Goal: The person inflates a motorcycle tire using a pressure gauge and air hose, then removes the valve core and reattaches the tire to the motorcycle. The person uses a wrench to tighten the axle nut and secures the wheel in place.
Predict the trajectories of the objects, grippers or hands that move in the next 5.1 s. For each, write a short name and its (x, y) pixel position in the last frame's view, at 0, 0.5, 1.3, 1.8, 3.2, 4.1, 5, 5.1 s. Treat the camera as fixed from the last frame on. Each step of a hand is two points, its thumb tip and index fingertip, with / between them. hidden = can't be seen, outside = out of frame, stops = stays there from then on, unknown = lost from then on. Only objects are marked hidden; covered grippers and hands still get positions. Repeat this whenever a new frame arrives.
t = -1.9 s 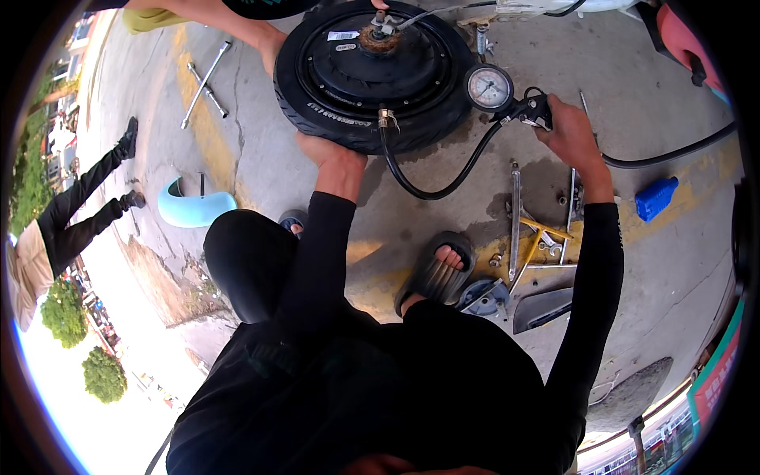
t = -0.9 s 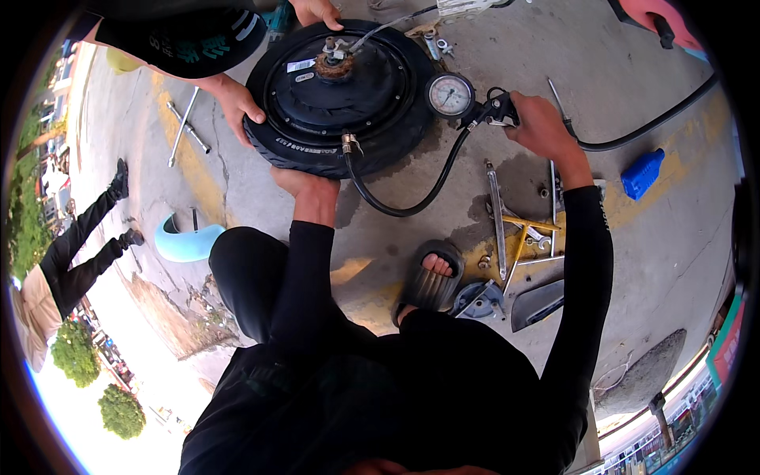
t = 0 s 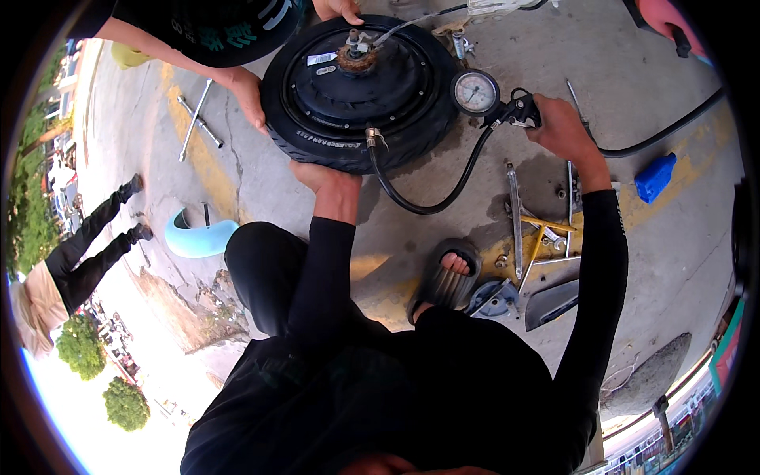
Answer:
tire inflator gun with pressure gauge and hose: (500, 106) (501, 105) (501, 100) (503, 107) (533, 98) stops
left hand: (298, 140)/(312, 107) (298, 141)/(313, 109) (316, 140)/(328, 108) (311, 146)/(324, 116) (395, 190)/(376, 176) (294, 155)/(322, 133) (313, 150)/(328, 125) (312, 149)/(329, 124)
right hand: (533, 127)/(539, 111) (533, 128)/(539, 112) (532, 124)/(539, 108) (535, 129)/(540, 113) (561, 124)/(567, 114) stops

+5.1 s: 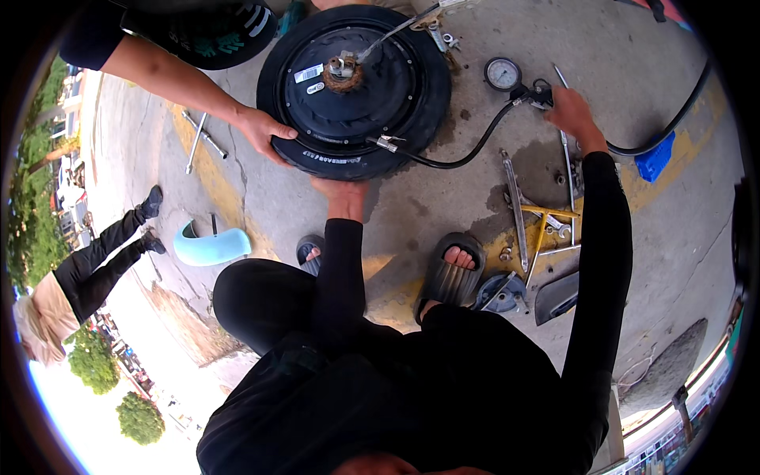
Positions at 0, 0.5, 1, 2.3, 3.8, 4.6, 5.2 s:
tire inflator gun with pressure gauge and hose: (521, 89) (520, 88) (517, 87) (509, 86) stops
left hand: (311, 154)/(327, 130) (310, 151)/(327, 128) (308, 132)/(315, 123) (362, 165)/(366, 151) (291, 111)/(280, 106) stops

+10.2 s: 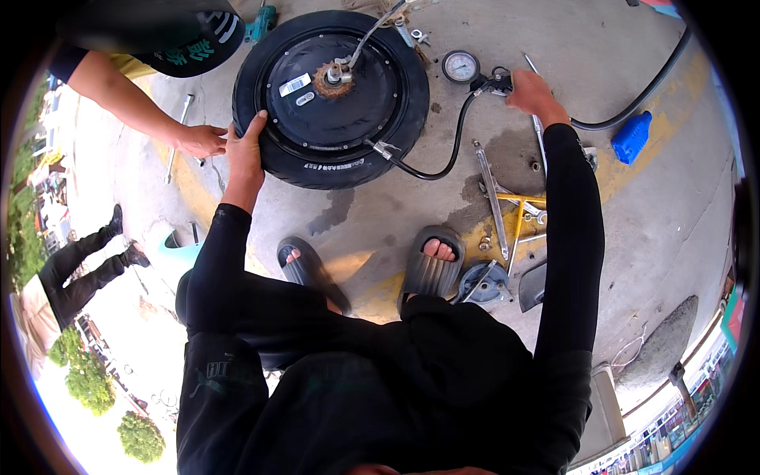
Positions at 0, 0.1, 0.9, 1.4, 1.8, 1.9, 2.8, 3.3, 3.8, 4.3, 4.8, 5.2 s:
left hand: (262, 113)/(253, 112) (262, 112)/(252, 112) (260, 113)/(248, 115) (259, 113)/(251, 113) (260, 112)/(250, 112) (260, 112)/(249, 113) (264, 107)/(251, 114) (359, 147)/(368, 132) (365, 145)/(377, 136) (367, 141)/(376, 134) (360, 142)/(375, 135) (428, 113)/(437, 109)
right hand: (511, 99)/(516, 85) (511, 99)/(515, 86) (510, 101)/(514, 86) (511, 102)/(513, 86) (510, 101)/(514, 86) (511, 101)/(514, 85) (498, 88)/(513, 69) (400, 158)/(409, 139) (395, 154)/(403, 148) (389, 154)/(400, 142) (419, 188)/(434, 174) (328, 252)/(340, 243)

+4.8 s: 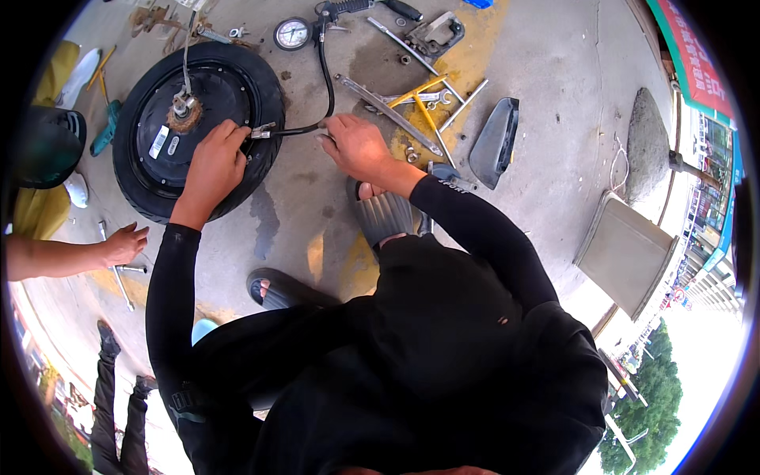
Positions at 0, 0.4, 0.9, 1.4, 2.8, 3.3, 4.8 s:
gray and black U-shaped metal bracket: (435, 36) (435, 36) (435, 36) (435, 36) (435, 36) (435, 36) (453, 32)
small thin metal valve core tool: hidden hidden hidden hidden (315, 216) (323, 223) (321, 269)
left hand: (239, 146)/(247, 131) (277, 82)/(284, 73) (279, 115)/(287, 99) (258, 134)/(270, 111) (329, 218)/(328, 200) (326, 222)/(332, 220) (319, 274)/(326, 258)
right hand: (317, 149)/(322, 129) (284, 261)/(290, 247) (292, 259)/(293, 235) (421, 201)/(426, 174) (323, 226)/(328, 213) (401, 124)/(412, 113) (424, 52)/(413, 36)

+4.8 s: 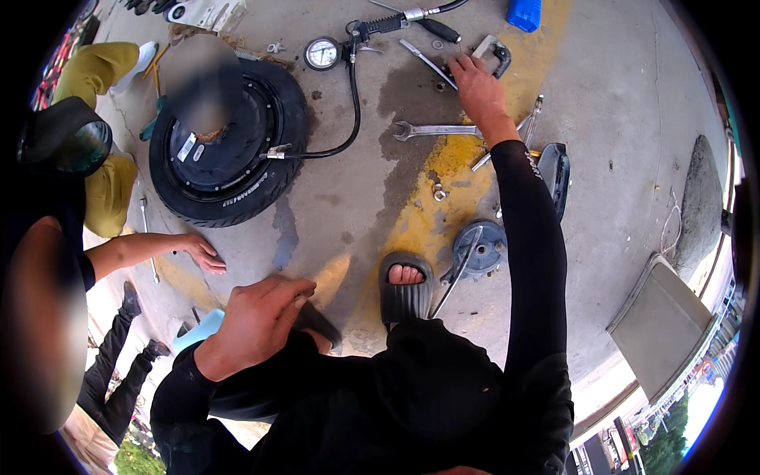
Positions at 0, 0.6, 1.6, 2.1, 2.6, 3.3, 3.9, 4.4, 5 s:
gray and black U-shaped metal bracket: (490, 56) (505, 82) stops
small thin metal valve core tool: (303, 297) (291, 296) hidden hidden hidden hidden (340, 25) (345, 27) (343, 17)
left hand: (301, 301)/(310, 287) (288, 299)/(298, 284) (268, 306)/(281, 291) (319, 281)/(330, 271) (307, 286)/(317, 274) (346, 54)/(340, 58) (342, 25)/(334, 30) (343, 26)/(336, 33) (343, 17)/(335, 24)
right hand: (463, 78)/(452, 59) (421, 39)/(412, 21) (420, 52)/(416, 30) (447, 269)/(490, 253) (447, 264)/(490, 248) (467, 189)/(479, 175) outside outside (431, 37)/(426, 46)

